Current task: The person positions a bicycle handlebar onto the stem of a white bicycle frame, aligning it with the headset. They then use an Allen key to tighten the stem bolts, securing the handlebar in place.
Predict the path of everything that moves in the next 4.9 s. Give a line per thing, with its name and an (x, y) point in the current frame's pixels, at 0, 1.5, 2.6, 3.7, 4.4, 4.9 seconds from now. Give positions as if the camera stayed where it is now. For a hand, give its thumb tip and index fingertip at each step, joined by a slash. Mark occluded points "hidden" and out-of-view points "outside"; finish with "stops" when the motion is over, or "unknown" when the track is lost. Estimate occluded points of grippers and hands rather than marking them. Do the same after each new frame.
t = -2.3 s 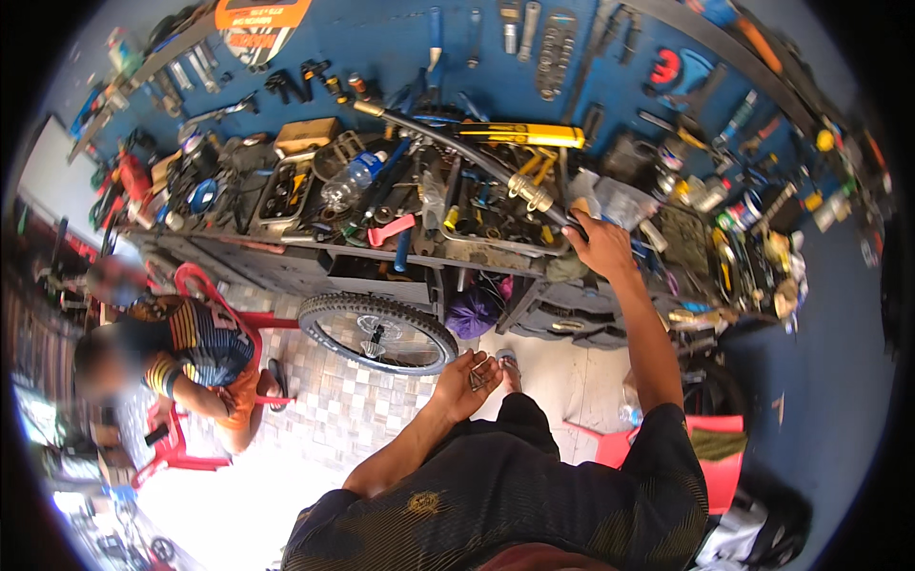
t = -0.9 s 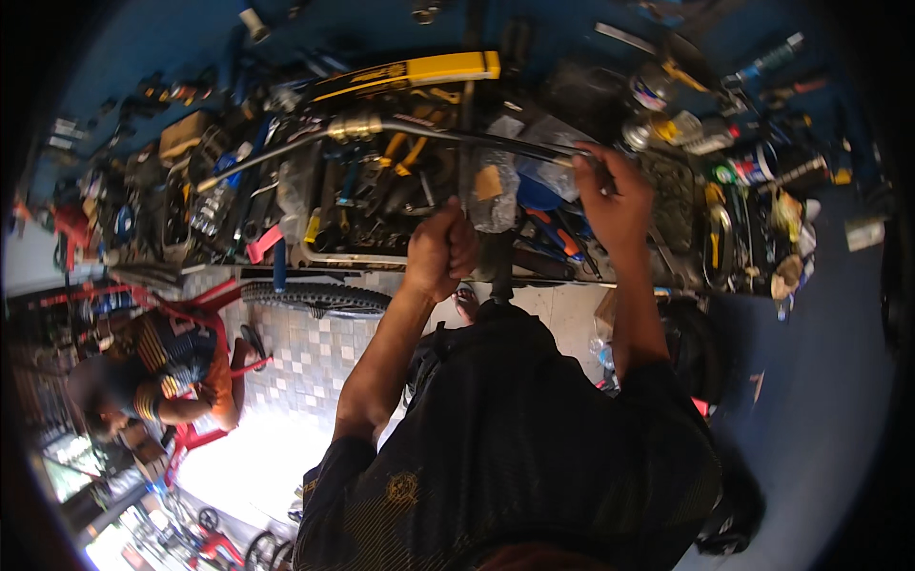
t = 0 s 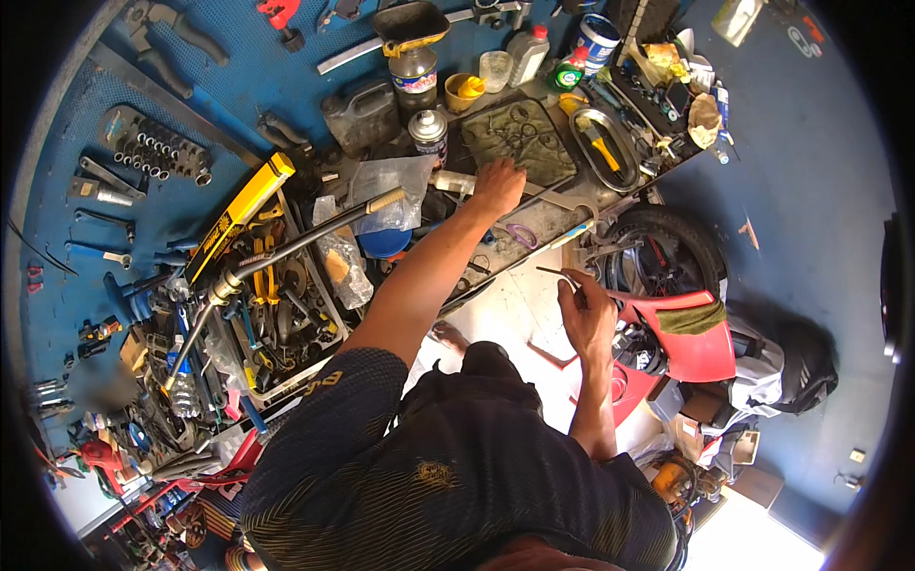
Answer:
L-shaped Allen key: (558, 274) outside outside outside stops
left hand: (518, 182)/(515, 174) outside outside outside outside outside
right hand: (565, 285)/(570, 273) outside outside outside outside outside

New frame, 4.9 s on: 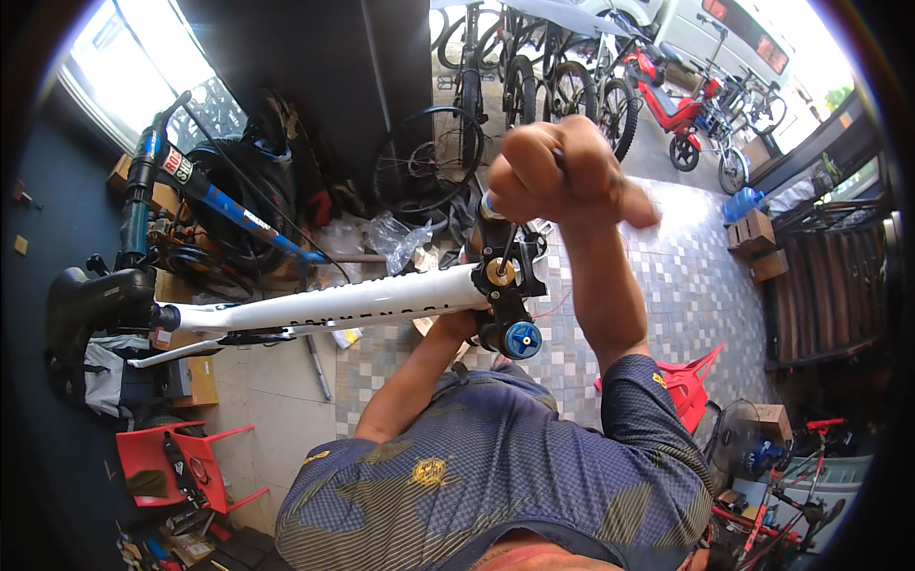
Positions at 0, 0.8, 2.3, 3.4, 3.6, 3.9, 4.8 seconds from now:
L-shaped Allen key: (510, 240) (552, 222) (571, 215) (570, 210) (632, 186) (577, 231) (456, 186)
suspension fork with blue caps: (506, 274) (507, 274) (514, 284) (515, 286) (515, 285) (517, 284) (529, 289)
right hand: (678, 209)/(591, 207) (522, 247)/(542, 224) (570, 216)/(554, 208) (553, 224)/(544, 204) (628, 201)/(591, 179) (545, 171)/(539, 177) (462, 216)/(485, 209)

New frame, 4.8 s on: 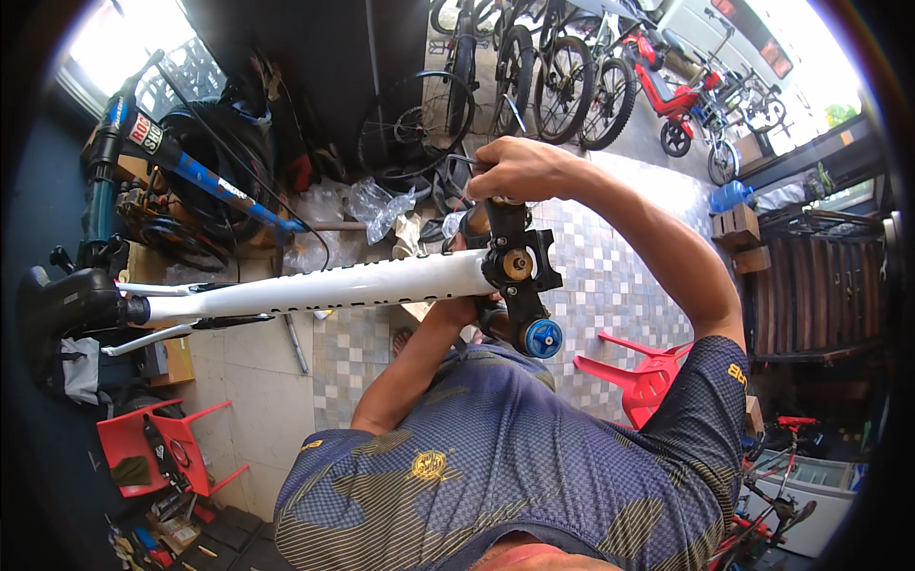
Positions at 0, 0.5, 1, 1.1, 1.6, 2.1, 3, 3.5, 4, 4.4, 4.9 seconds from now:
L-shaped Allen key: (463, 160) (467, 160) (617, 210) (613, 235) (510, 276) (497, 273) (515, 273) (513, 270) (514, 271) (513, 276) (507, 261)
suspension fork with blue caps: (519, 267) (521, 269) (512, 274) (509, 275) (500, 269) (494, 263) (503, 264) (508, 265) (513, 264) stops
right hand: (470, 195)/(493, 188) (468, 189)/(486, 188) (588, 213)/(586, 233) (582, 245)/(586, 259) (522, 278)/(533, 264) (511, 275)/(523, 258) (528, 279)/(535, 258) (530, 277)/(521, 257) (531, 277)/(523, 254) (539, 278)/(516, 258) (530, 273)/(505, 255)

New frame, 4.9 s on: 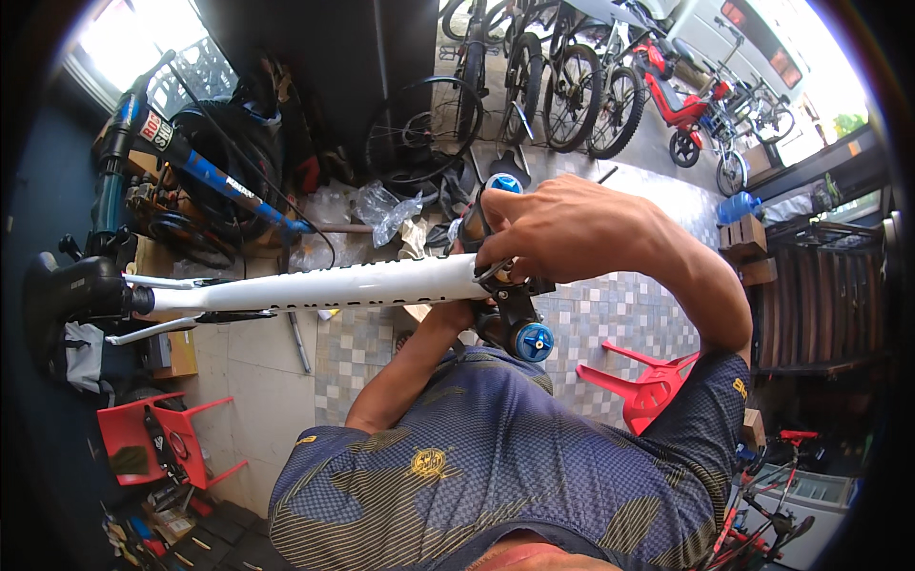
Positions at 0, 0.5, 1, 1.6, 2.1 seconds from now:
L-shaped Allen key: (500, 266) (503, 282) (495, 297) (613, 182) hidden
suspension fork with blue caps: (515, 270) (516, 272) (516, 273) (498, 281) (480, 287)
left hand: (456, 240)/(500, 238) (455, 240)/(498, 239) (452, 245)/(491, 243) (472, 257)/(505, 261) (483, 255)/(507, 260)
right hand: (523, 278)/(499, 259) (523, 264)/(504, 251) (531, 271)/(523, 255) (614, 207)/(612, 176) (502, 285)/(508, 266)

